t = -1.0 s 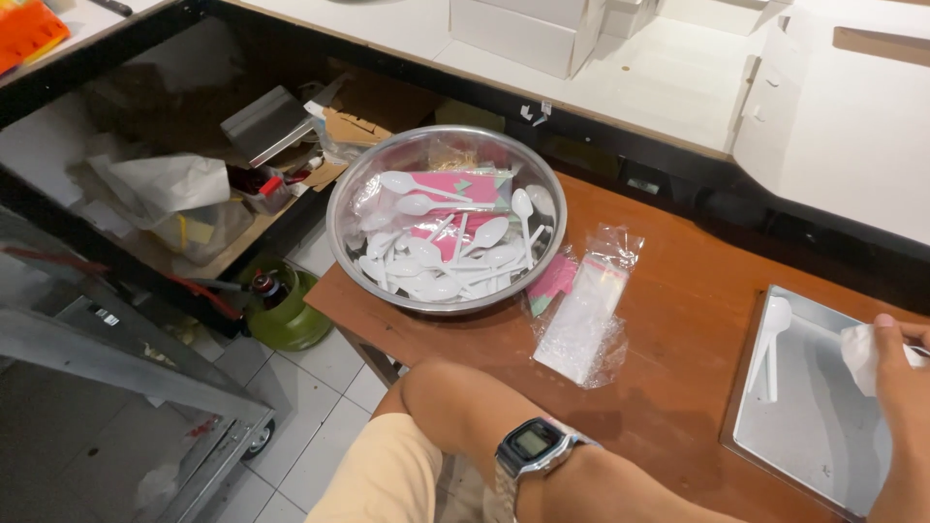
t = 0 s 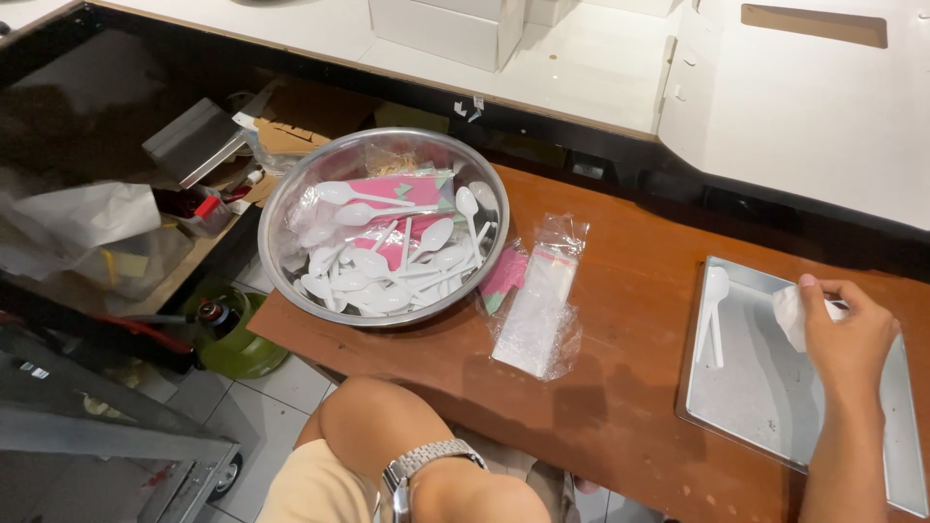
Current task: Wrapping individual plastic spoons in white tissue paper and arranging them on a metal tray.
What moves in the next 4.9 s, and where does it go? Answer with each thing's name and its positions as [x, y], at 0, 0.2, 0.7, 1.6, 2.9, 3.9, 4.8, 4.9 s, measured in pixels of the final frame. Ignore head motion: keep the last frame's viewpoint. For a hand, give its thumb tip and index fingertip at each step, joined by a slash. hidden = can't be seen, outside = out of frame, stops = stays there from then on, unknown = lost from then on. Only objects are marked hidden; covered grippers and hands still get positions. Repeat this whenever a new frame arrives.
white tissue paper: [790, 314] [792, 318] [789, 320] [773, 291] [653, 264] [665, 264] [642, 270] [636, 271]
white plastic spoon: [427, 243] [427, 243] [427, 243] [584, 231] [625, 281] [644, 296] stops
right hand: [810, 280]/[806, 295] [809, 285]/[806, 298] [804, 282]/[802, 296] [794, 277]/[786, 255] [676, 308]/[640, 264] [704, 283]/[671, 269] [671, 299]/[657, 281] [662, 298]/[646, 304]

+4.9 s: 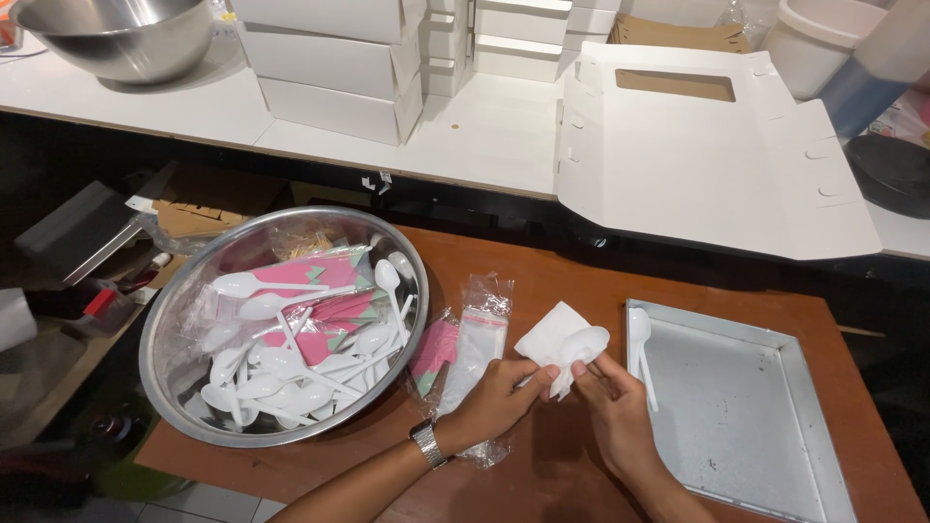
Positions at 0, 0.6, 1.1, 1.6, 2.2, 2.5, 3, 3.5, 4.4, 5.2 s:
white tissue paper: [554, 337] [579, 346] [623, 319] [602, 365] [578, 359] [580, 387] [590, 385] [636, 342] [560, 362] [549, 393]
white plastic spoon: [564, 357] [565, 380] [571, 359] [568, 379] [552, 371] [549, 387] [554, 386] [549, 316] [576, 353] [533, 359]
left hand: [557, 372]/[544, 406] [561, 389]/[548, 421] [557, 377]/[544, 415] [566, 391]/[546, 421] [541, 379]/[520, 402] [543, 392]/[538, 406] [551, 392]/[537, 419] [530, 344]/[547, 365] [567, 389]/[565, 420] [510, 327]/[521, 341]
right hand: [582, 363]/[569, 370] [588, 361]/[591, 349] [656, 338]/[645, 373] [601, 359]/[601, 359] [593, 379]/[564, 345] [587, 391]/[572, 379] [572, 386]/[589, 396] [655, 330]/[623, 314] [579, 359]/[574, 382] [549, 383]/[557, 404]

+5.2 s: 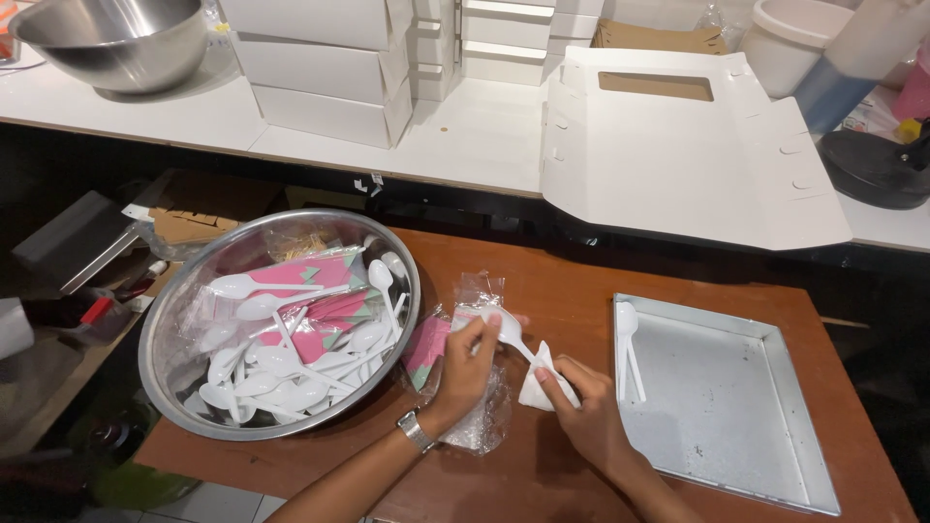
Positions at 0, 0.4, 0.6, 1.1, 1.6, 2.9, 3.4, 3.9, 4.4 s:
white tissue paper: [539, 382] [528, 396] [555, 374] [575, 397] [636, 369] [563, 381] [561, 370] [585, 357] [609, 317]
white plastic spoon: [525, 352] [494, 340] [497, 334] [555, 355] [627, 336] stops
white plastic spoon: hidden hidden hidden hidden hidden hidden [338, 280] [521, 336] [540, 358]
left hand: [500, 319]/[511, 333] [459, 293]/[483, 301] [472, 298]/[492, 315] [530, 343]/[532, 349] [532, 358]/[546, 350] [288, 375]/[280, 351] [317, 300]/[326, 290] [529, 336]/[532, 335] [533, 368]/[543, 366]
right hand: [539, 372]/[547, 393] [530, 384]/[552, 404] [566, 370]/[536, 351] [553, 371]/[554, 374] [626, 341]/[636, 340] [549, 388]/[548, 357] [578, 355]/[557, 336] [582, 348]/[579, 328] [624, 304]/[621, 307]

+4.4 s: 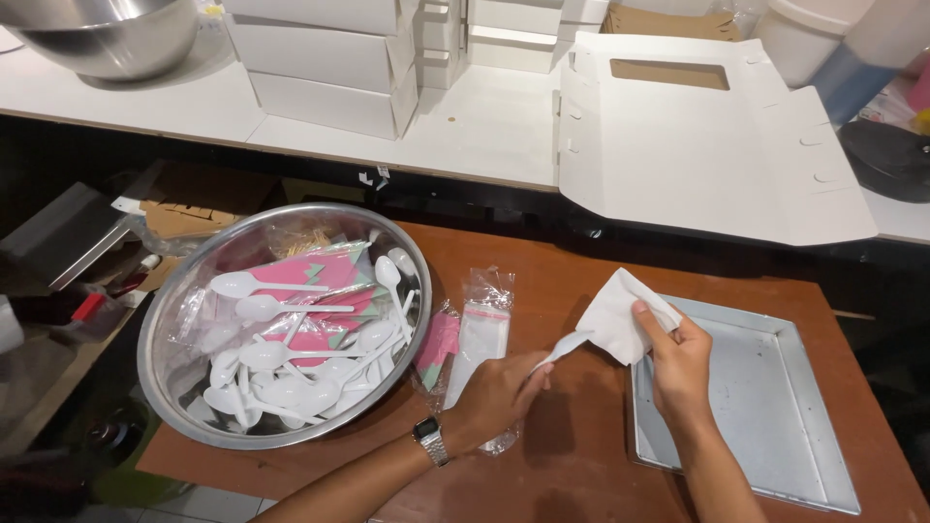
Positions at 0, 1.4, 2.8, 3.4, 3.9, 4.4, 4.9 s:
white tissue paper: [623, 315] [475, 475] [572, 323] [548, 324] [591, 315] [554, 340] [593, 317]
white plastic spoon: [552, 357] [524, 333] [546, 344] [524, 352] [543, 350] [533, 354] [548, 357]
left hand: [546, 368]/[555, 366] [501, 349]/[509, 344] [547, 353]/[550, 369] [538, 357]/[526, 376] [543, 364]/[544, 382] [545, 362]/[537, 384] [546, 371]/[541, 389]
right hand: [640, 303]/[635, 305] [459, 461]/[449, 420] [598, 338]/[581, 319] [574, 354]/[546, 320] [613, 334]/[596, 306] [577, 358]/[542, 335] [627, 328]/[610, 316]

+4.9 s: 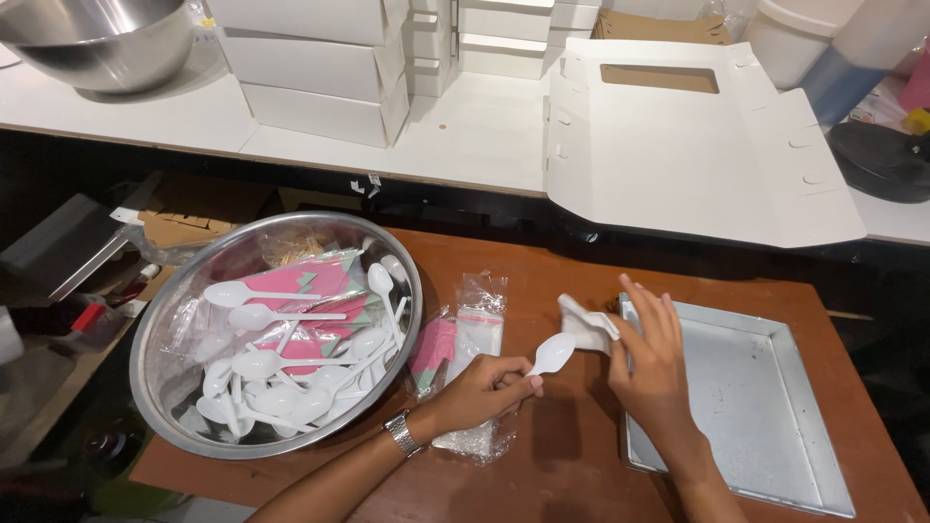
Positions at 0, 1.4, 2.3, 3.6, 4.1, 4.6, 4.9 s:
white tissue paper: [586, 325] [549, 315] [569, 352] [580, 381] [579, 381] [604, 337] [577, 338]
white plastic spoon: [541, 366] [538, 348] [565, 367] [544, 379] [545, 378] [539, 350] [533, 354]
left hand: [539, 380]/[534, 398] [524, 355]/[527, 391] [544, 379]/[537, 415] [534, 382]/[527, 402] [535, 382]/[527, 404] [527, 356]/[529, 395] [528, 358]/[534, 394]
right hand: [620, 336]/[603, 324] [603, 338]/[595, 357] [566, 362]/[565, 365] [563, 379]/[566, 369] [565, 377]/[571, 372] [610, 329]/[594, 328] [609, 333]/[582, 306]

